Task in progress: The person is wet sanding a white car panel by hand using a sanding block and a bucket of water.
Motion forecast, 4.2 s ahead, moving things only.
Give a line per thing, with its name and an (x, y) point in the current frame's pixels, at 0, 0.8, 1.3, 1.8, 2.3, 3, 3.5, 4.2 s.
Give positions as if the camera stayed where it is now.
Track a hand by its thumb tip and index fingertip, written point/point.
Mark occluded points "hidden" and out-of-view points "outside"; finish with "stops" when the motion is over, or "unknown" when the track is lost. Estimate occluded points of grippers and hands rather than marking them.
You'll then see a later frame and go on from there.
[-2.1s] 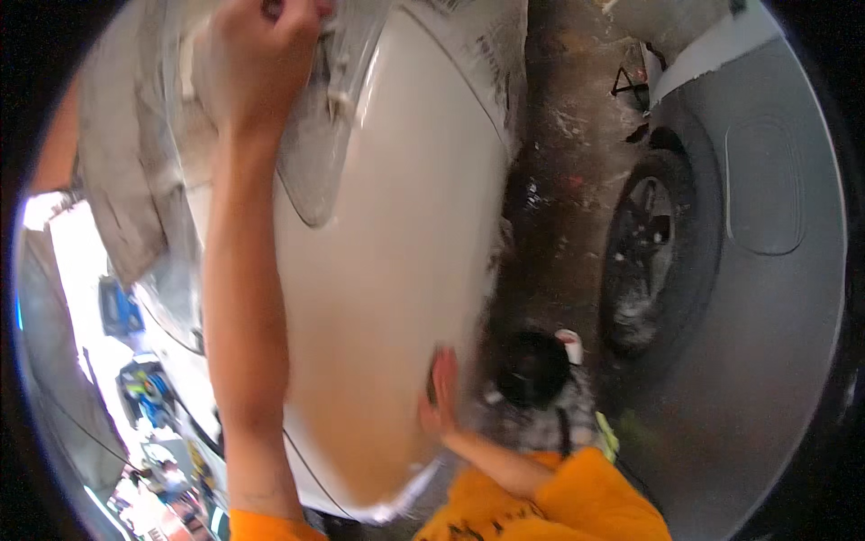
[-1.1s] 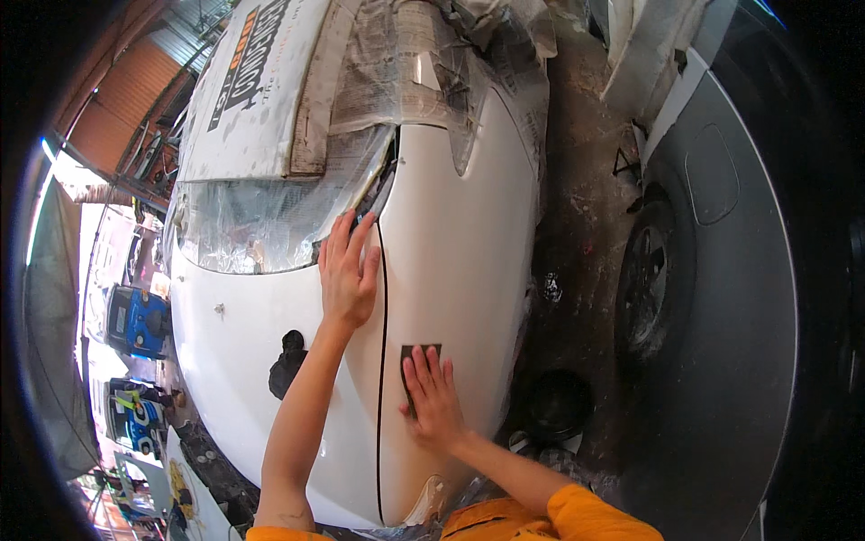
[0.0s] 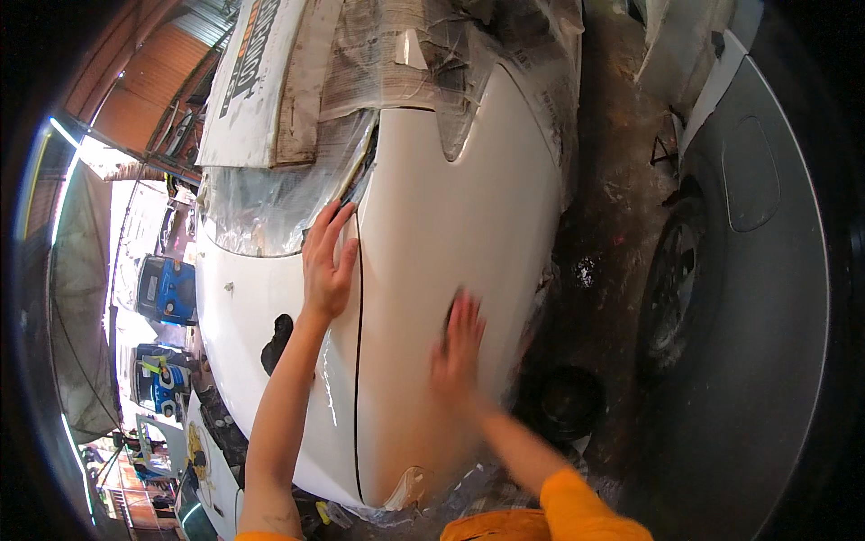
dark sandpaper sanding block: (451, 321) (402, 350) (413, 382) (393, 291) (398, 241) (430, 399) (446, 426) (490, 237)
left hand: (360, 235)/(355, 203) (368, 215)/(356, 185) (347, 224)/(351, 206) (341, 230)/(344, 213) (343, 226)/(344, 211) (336, 229)/(335, 214) (329, 228)/(330, 213) (305, 286)/(302, 270)
right hand: (443, 327)/(470, 289) (386, 375)/(390, 334) (399, 398)/(423, 368) (376, 310)/(379, 263) (369, 266)/(380, 219) (410, 391)/(431, 353) (428, 425)/(457, 397) (481, 258)/(492, 245)

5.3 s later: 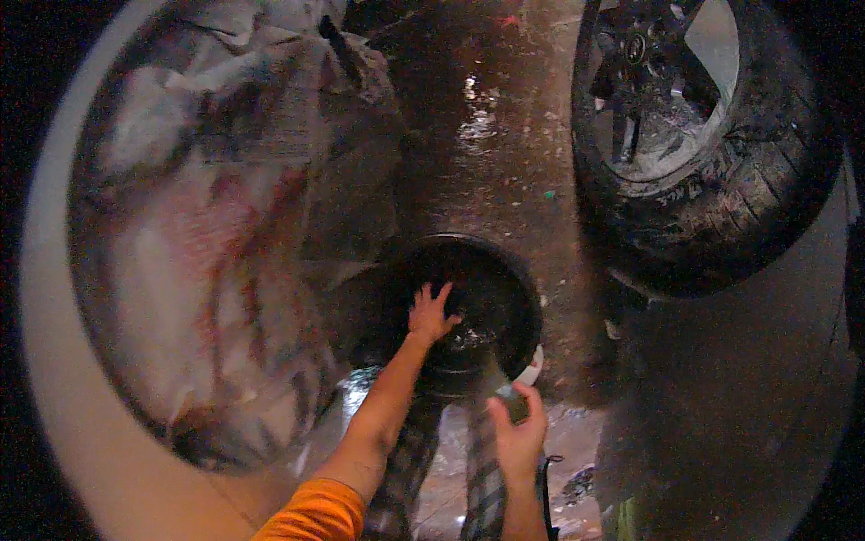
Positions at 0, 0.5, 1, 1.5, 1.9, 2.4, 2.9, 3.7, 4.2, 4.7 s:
dark sandpaper sanding block: (510, 403) (513, 386) hidden hidden hidden hidden hidden hidden hidden hidden
black cloth: (443, 308) (445, 435) hidden hidden hidden hidden hidden hidden hidden hidden
left hand: (447, 318)/(439, 286) (444, 468)/(428, 401) unknown
right hand: (488, 400)/(507, 389) (515, 394)/(527, 362) unknown

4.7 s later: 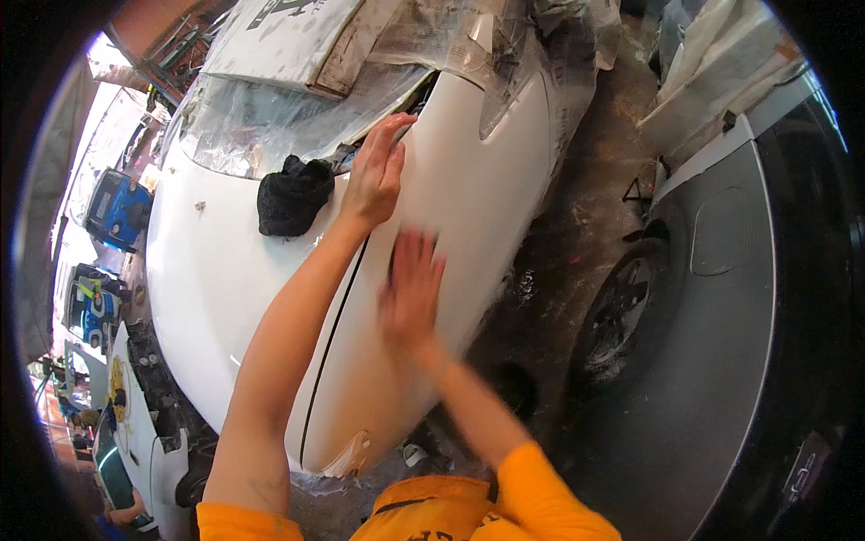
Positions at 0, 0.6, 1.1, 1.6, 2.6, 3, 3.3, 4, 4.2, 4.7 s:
dark sandpaper sanding block: (411, 257) (494, 201) (493, 271) (464, 112) (462, 314) (358, 377) (340, 378) (379, 315) (332, 445) (330, 454)
left hand: (403, 142)/(414, 117) (435, 164)/(442, 125) (450, 147)/(448, 104) (413, 127)/(408, 97) (426, 132)/(415, 104) (403, 172)/(413, 141) (339, 264)/(357, 237) (351, 265)/(365, 241) (343, 263)/(357, 239) (345, 262)/(358, 238)
right hand: (386, 266)/(411, 221) (472, 225)/(494, 198) (496, 262)/(516, 247) (427, 145)/(454, 102) (452, 316)/(481, 299) (331, 386)/(359, 356) (316, 387)/(334, 356) (329, 357)/(352, 326) (304, 435)/(321, 412) (305, 451)/(320, 427)

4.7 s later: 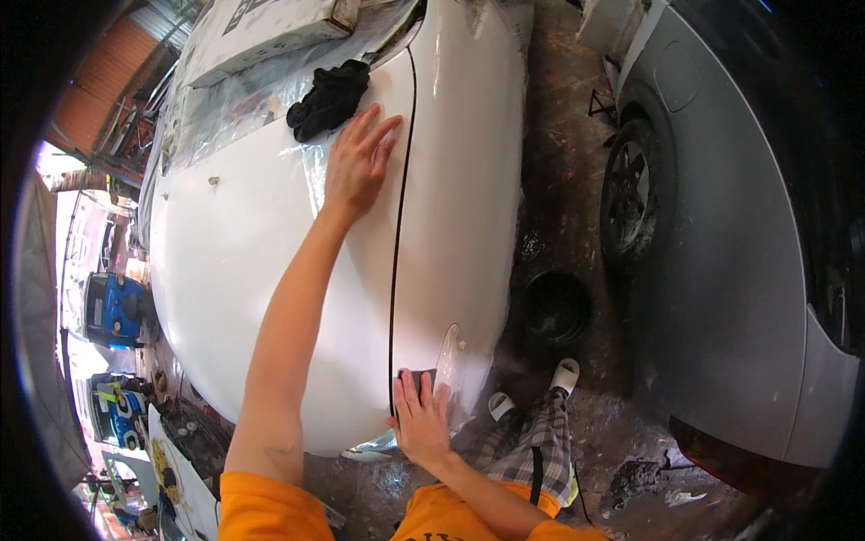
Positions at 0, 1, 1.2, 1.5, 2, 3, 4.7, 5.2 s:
dark sandpaper sanding block: (415, 390) (426, 276) (416, 307) (435, 251) (414, 366) (422, 344) (433, 351) (419, 366)
left hand: (388, 137)/(394, 117) (402, 161)/(396, 122) stops
right hand: (385, 401)/(396, 357) (396, 338)/(408, 288) (400, 359)/(401, 314) (396, 322)/(408, 272) (394, 395)/(401, 355) (385, 368)/(407, 319) (392, 388)/(427, 357) (384, 396)/(413, 364)

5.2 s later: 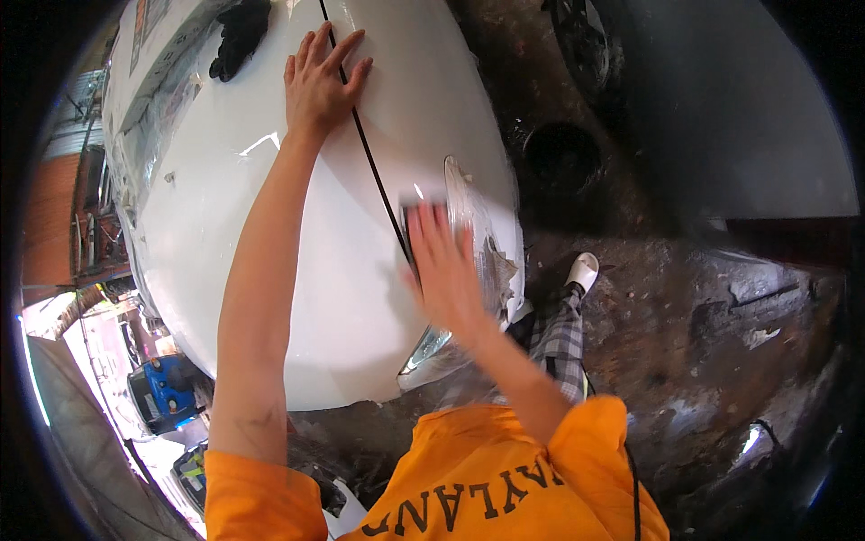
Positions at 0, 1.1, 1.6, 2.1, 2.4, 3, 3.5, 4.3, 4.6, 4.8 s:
dark sandpaper sanding block: (426, 233) (441, 301) (416, 230) (432, 99) (390, 174) (463, 118) (441, 253) (437, 321) (444, 297) (440, 251)
left hand: (364, 62)/(358, 32) (358, 61)/(352, 33) (365, 60)/(357, 32) (370, 62)/(362, 32) (348, 75)/(345, 45) (345, 60)/(327, 32) (356, 41)/(335, 18) (350, 39)/(327, 19) (354, 39)/(331, 18) (348, 44)/(329, 22)
right hand: (403, 287)/(418, 231) (415, 323)/(429, 273) (390, 262)/(403, 203) (396, 148)/(431, 101) (363, 221)/(383, 162) (454, 165)/(461, 127) (429, 303)/(440, 253) (420, 350)/(435, 304) (424, 326)/(444, 279) (419, 288)/(439, 237)

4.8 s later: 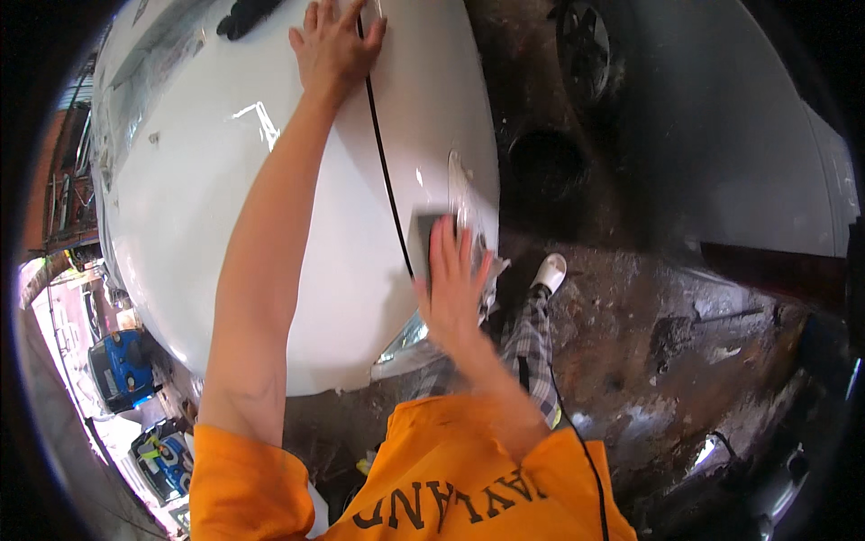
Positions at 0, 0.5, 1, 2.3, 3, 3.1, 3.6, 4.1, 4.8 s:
dark sandpaper sanding block: (437, 242) (438, 204) (393, 62) (480, 180) (476, 209) (480, 259) (488, 200) (478, 249) (470, 228)
left hand: (378, 19)/outside (379, 25)/outside (356, 32)/(354, 1) (342, 31)/(336, 5) (371, 37)/(380, 15) (374, 27)/(381, 7) (370, 16)/(383, 2) (358, 20)/(369, 6) (355, 20)/(367, 8)
right hand: (411, 277)/(438, 228) (410, 227)/(441, 177) (388, 93)/(413, 47) (454, 193)/(471, 149) (463, 235)/(479, 200) (464, 266)/(479, 233) (479, 226)/(491, 201) (470, 270)/(470, 238) (466, 254)/(469, 219)

